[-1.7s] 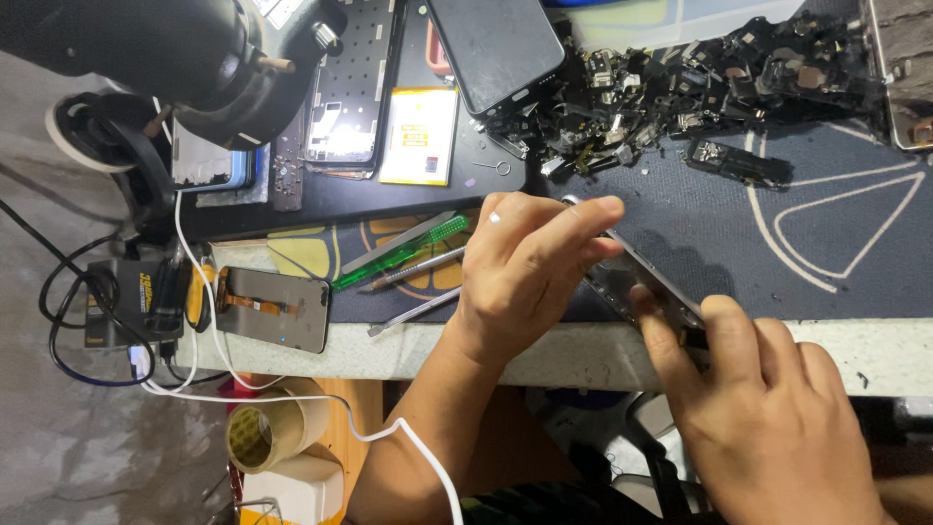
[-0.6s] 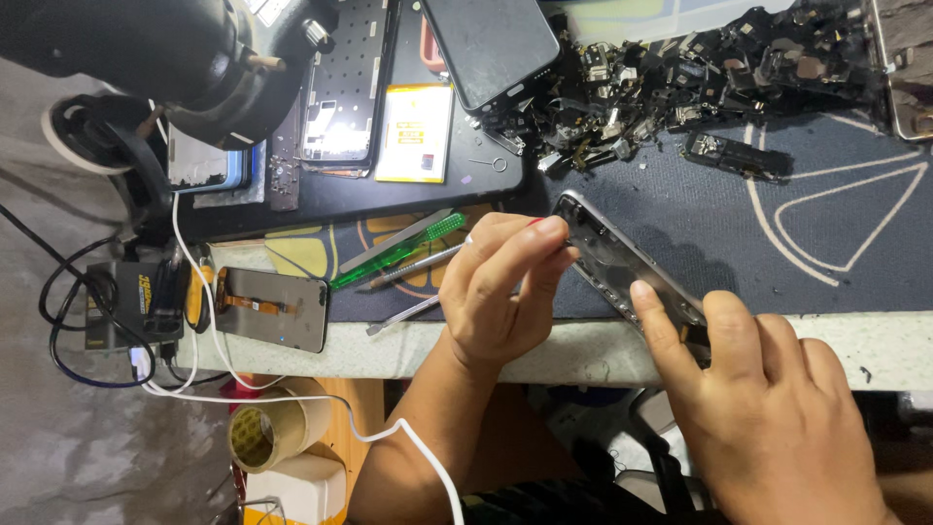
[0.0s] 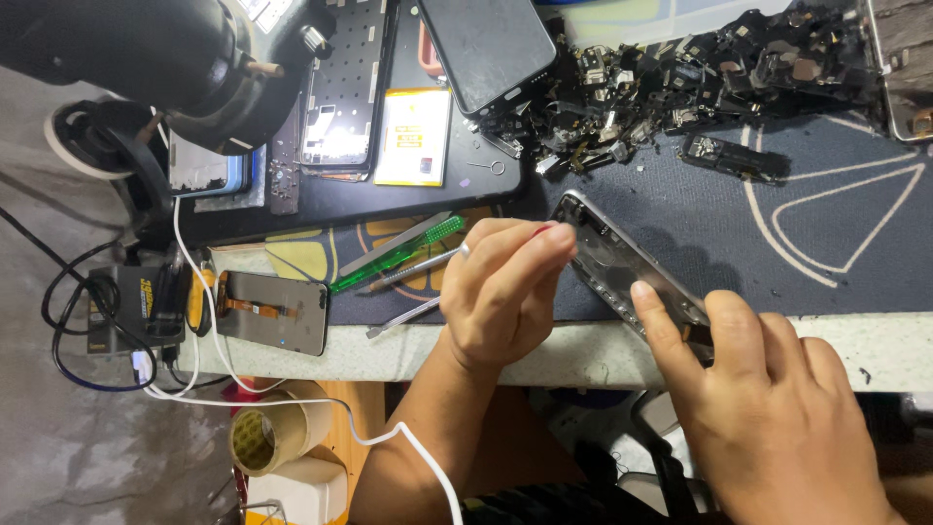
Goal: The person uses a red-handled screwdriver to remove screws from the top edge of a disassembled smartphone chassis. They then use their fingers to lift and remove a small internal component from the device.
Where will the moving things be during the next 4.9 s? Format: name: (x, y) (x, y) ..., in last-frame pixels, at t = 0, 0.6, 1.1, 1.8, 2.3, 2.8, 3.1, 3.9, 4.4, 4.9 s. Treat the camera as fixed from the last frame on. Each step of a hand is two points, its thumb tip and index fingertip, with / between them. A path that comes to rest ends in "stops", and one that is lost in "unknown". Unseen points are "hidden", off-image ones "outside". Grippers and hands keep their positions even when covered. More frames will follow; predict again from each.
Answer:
red-handled screwdriver: (554, 235) (505, 239) (492, 240) (476, 243) (487, 267) (498, 284) (491, 306) (512, 340) (451, 289) (450, 300)
open smartphone chassis: (639, 283) (647, 279) (640, 342) (632, 322) (633, 332) (633, 333) (640, 339) (640, 337) (649, 332) (675, 334)
left hand: (574, 241)/(554, 231) (519, 233)/(480, 220) (510, 231)/(467, 219) (472, 243)/(414, 218) (487, 284)/(421, 294) (510, 295)/(444, 303) (511, 307)/(463, 310) (536, 358)/(511, 361) (456, 311)/(404, 322) (461, 309)/(404, 293)
right hand: (702, 369)/(644, 291) (665, 388)/(662, 294) (740, 356)/(677, 303) (713, 371)/(675, 332) (682, 374)/(674, 325) (674, 368)/(670, 318) (683, 378)/(678, 323) (699, 381)/(685, 328) (728, 390)/(697, 331) (761, 381)/(729, 338)

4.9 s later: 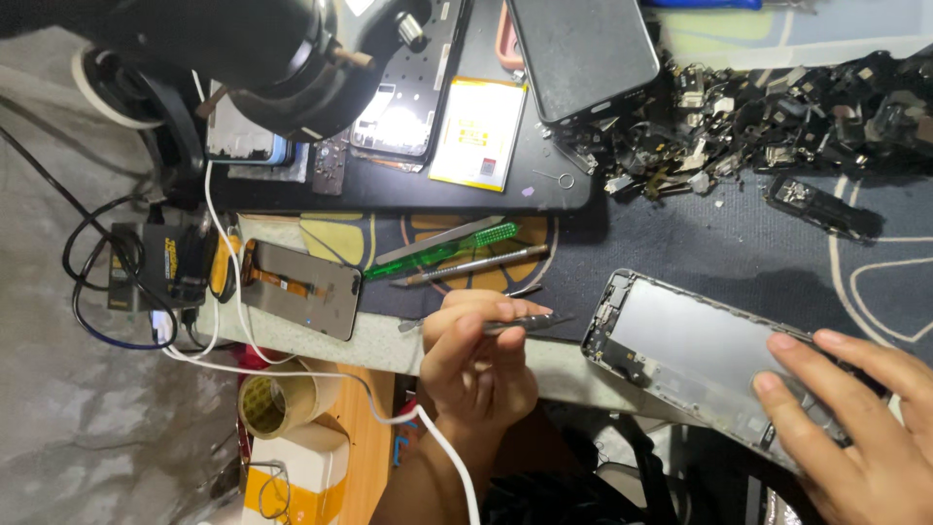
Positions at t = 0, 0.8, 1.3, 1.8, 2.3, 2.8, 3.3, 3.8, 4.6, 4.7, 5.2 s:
red-handled screwdriver: (513, 324) (546, 334) (564, 329) (570, 327) (577, 313) (620, 307) (595, 308) (575, 295) (518, 318) (515, 316) (507, 288)
open smartphone chassis: (711, 365) (713, 369) (714, 371) (712, 373) (710, 371) (699, 340) (698, 364) (695, 348) stops
small dark phone component: hidden hidden hidden hidden hidden hidden hidden hidden (595, 293) (590, 295) (723, 232)
left hand: (518, 330)/(469, 315) (556, 337)/(526, 328) (568, 332)/(546, 323) (566, 330)/(554, 318) (570, 317)/(554, 292) (602, 308)/(622, 301) (615, 317)/(615, 307) (583, 306)/(577, 285) (544, 309)/(477, 305) (547, 311)/(475, 308) (527, 293)/(438, 276)
right hand: (790, 421)/(767, 377) (770, 409)/(762, 379) (766, 404)/(762, 381) (765, 401)/(763, 383) (783, 412)/(760, 379) (694, 460)/(736, 345) (713, 315)/(736, 299) (620, 293)/(613, 261) (605, 309)/(601, 273) (598, 315)/(594, 282) (731, 237)/(741, 224)

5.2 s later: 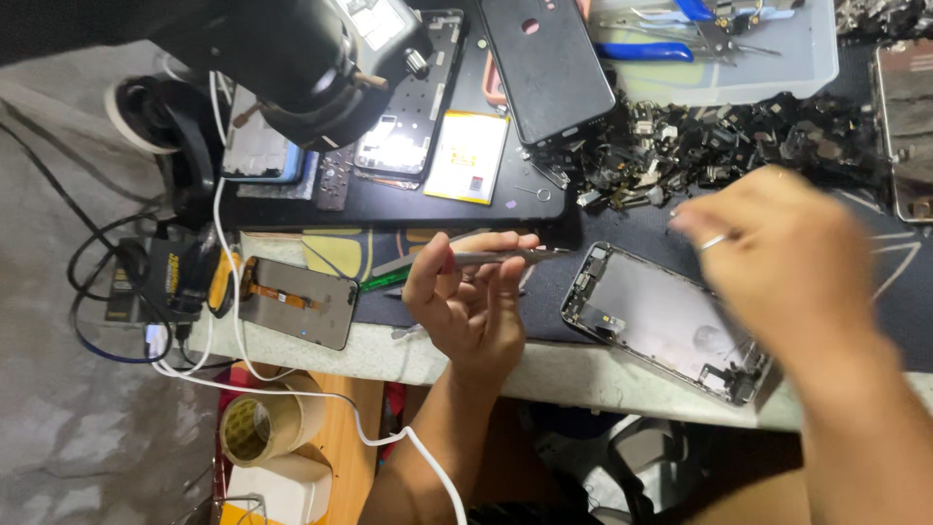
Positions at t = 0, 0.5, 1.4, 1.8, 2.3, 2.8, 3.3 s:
red-handled screwdriver: (503, 257) (542, 261) (580, 250) (577, 231) (583, 223) (584, 232) (576, 234)
open smartphone chassis: (668, 322) (668, 322) (673, 304) stops
left hand: (518, 266)/(447, 242) (553, 264)/(517, 243) (586, 264)/(595, 245) (587, 253)/(596, 222) (580, 240)/(594, 194) (590, 253)/(588, 202) (582, 245)/(575, 196)
right hand: (680, 223)/(686, 213) (636, 265)/(659, 241) (606, 306)/(608, 253) (616, 292)/(609, 255) (602, 297)/(609, 257) stops

